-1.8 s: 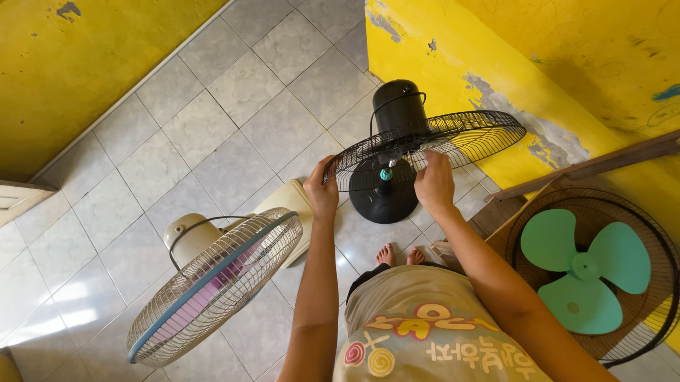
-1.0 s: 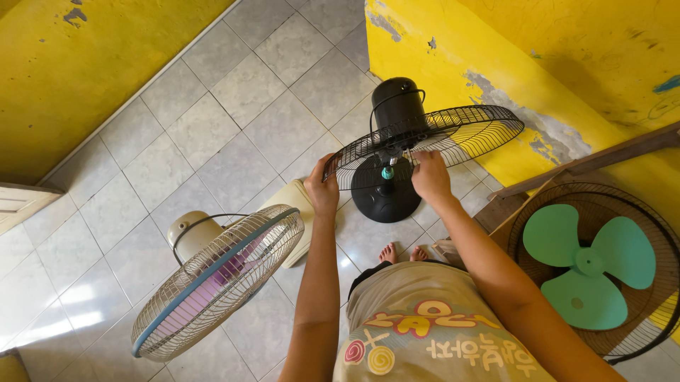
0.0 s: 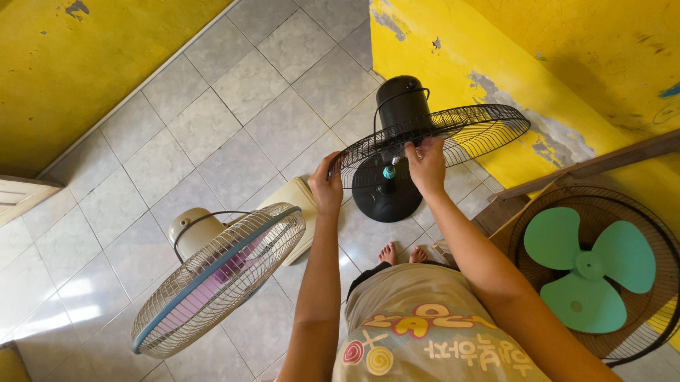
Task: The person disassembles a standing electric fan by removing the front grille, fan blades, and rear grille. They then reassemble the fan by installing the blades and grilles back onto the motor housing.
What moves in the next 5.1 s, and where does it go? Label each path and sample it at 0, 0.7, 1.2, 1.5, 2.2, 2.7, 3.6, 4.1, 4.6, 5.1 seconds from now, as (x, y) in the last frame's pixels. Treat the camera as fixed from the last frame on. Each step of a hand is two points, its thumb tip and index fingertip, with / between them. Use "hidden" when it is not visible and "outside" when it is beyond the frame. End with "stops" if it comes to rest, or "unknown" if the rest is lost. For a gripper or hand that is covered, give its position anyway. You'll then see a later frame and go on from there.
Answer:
black rear wire grille: (427, 139) (429, 140) (428, 139) (425, 152) (442, 160) stops
black grille lock nut: (414, 142) (410, 144) (414, 143) (416, 148) (410, 154) (409, 153) (411, 153) (451, 156) stops
left hand: (337, 163)/(337, 152) (336, 166)/(336, 152) (338, 163)/(337, 151) (341, 161)/(334, 148) (395, 161)/(401, 161) (394, 157)/(399, 157) (393, 156)/(396, 160) (476, 219)/(484, 212) (583, 289)/(589, 291) (572, 278)/(566, 279)
right hand: (407, 142)/(424, 140) (417, 148)/(413, 145) (420, 151)/(419, 149) (412, 153)/(427, 148) (414, 151)/(417, 153) (414, 151)/(413, 152) (406, 157)/(418, 160) (486, 219)/(493, 209) (602, 301)/(607, 294) (621, 310)/(635, 310)

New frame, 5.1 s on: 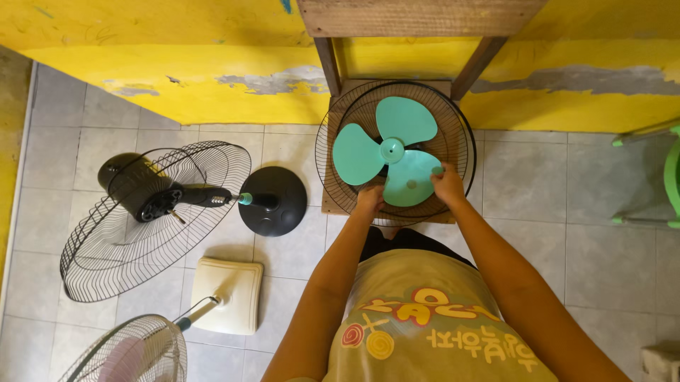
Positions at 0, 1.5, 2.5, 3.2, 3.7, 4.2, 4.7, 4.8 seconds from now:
green three-blade fan propeller: (391, 151) (307, 171) (248, 222) (222, 235) (222, 239) (210, 247) (222, 233) (219, 233)
black rear wire grille: (157, 215) (157, 215) (157, 215) (157, 215) (157, 215) (157, 215) (166, 228) (167, 226)
left hand: (386, 182)/(388, 183) (298, 225)/(291, 210) (211, 226)/(221, 219) (220, 303)/(204, 258) (192, 296)/(181, 270) (187, 310)/(168, 285) (108, 288)/(72, 279) (107, 290)/(75, 276)
right hand: (430, 173)/(442, 160) (303, 191)/(309, 152) (249, 252)/(251, 229) (248, 246)/(249, 216) (239, 252)/(236, 226) (238, 254)/(233, 245) (223, 254)/(221, 235) (221, 254)/(219, 236)

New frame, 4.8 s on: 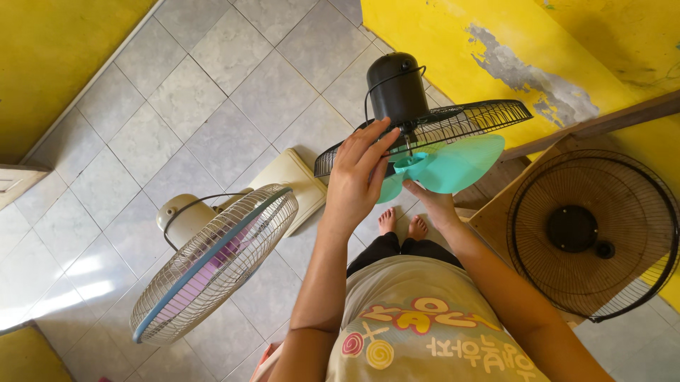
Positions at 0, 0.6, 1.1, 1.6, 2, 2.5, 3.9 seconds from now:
green three-blade fan propeller: (421, 167) (418, 161) (417, 157) (418, 144) (417, 145) (396, 135) (396, 135)
black rear wire grille: (420, 132) (418, 131) (417, 131) (418, 136) (418, 136) (405, 126) (405, 126)
small black blade cap: (605, 249) (605, 249) (605, 249) (605, 249) (605, 249) (605, 249) (622, 246)
left hand: (386, 158)/(395, 130) (386, 154)/(398, 122) (377, 158)/(397, 122) (376, 165)/(398, 133) (386, 162)/(403, 125) (489, 203)/(508, 189) (590, 237)/(585, 226)
right hand: (407, 184)/(413, 167) (407, 181)/(414, 166) (405, 171)/(408, 161) (401, 158)/(405, 147) (401, 160)/(404, 152) (458, 191)/(464, 181) (608, 253)/(647, 237)

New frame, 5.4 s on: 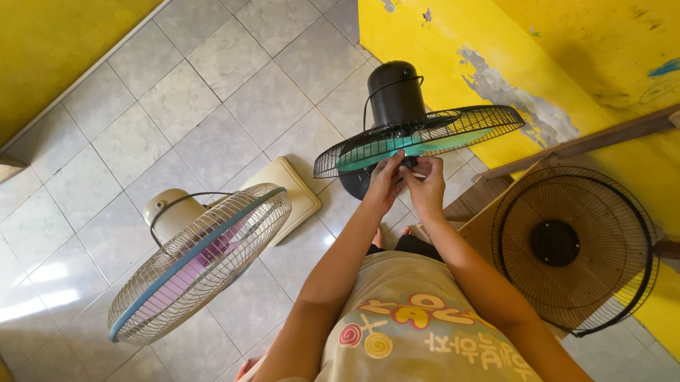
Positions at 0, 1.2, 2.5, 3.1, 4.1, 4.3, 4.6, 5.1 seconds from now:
right hand: (403, 169)/(420, 161) (404, 163)/(418, 158) (397, 168)/(413, 160) (407, 161)/(414, 160) (405, 161)/(414, 156) (407, 163)/(416, 156) (409, 167)/(415, 157) (417, 171)/(416, 160)

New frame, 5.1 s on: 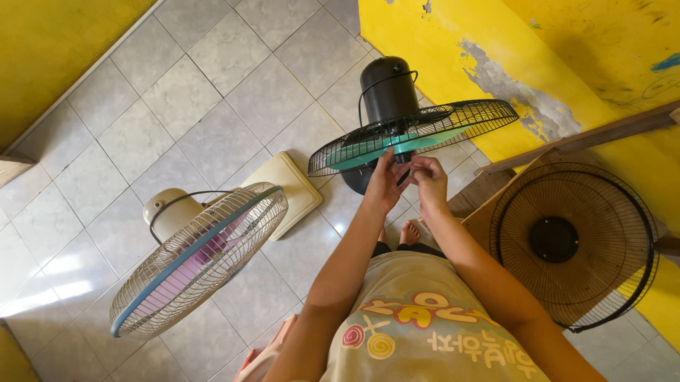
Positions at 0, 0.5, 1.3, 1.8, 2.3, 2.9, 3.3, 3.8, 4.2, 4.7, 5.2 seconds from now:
right hand: (416, 171)/(415, 159) (416, 171)/(415, 159) (415, 172)/(413, 162) (408, 155)/(403, 155) (410, 157)/(405, 155) (410, 158)/(397, 158) (403, 159)/(403, 159) (412, 157)/(402, 159) (408, 157)/(404, 157) (412, 157)/(405, 158) (404, 156)/(408, 158)

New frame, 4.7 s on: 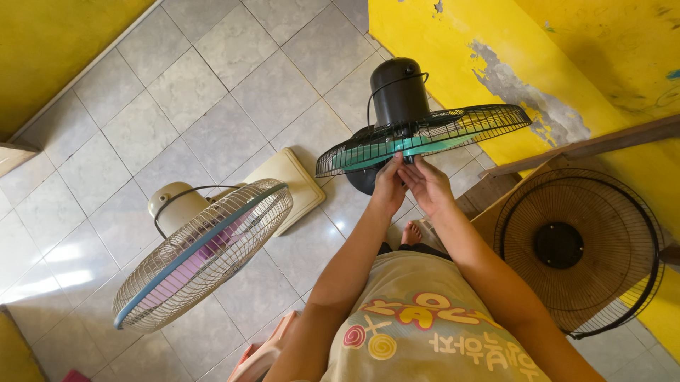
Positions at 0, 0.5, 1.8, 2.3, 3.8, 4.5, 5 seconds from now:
small black blade cap: (410, 158) (411, 157) (422, 150) stops
thin black grille rim ring: (581, 255) (581, 255) (581, 255) (581, 255) (560, 219) (645, 161) (659, 187)
left hand: (395, 155)/(407, 154) (396, 153)/(407, 153) (469, 183)/(483, 197) (541, 255)/(535, 251) (582, 273)/(578, 263) (494, 228)/(464, 212) (498, 224)/(496, 221)
right hand: (420, 157)/(413, 158) (412, 156)/(416, 158) (489, 197)/(482, 192) (575, 279)/(570, 273) (611, 287)/(614, 283) (587, 255)/(595, 252) (562, 270)/(568, 268)

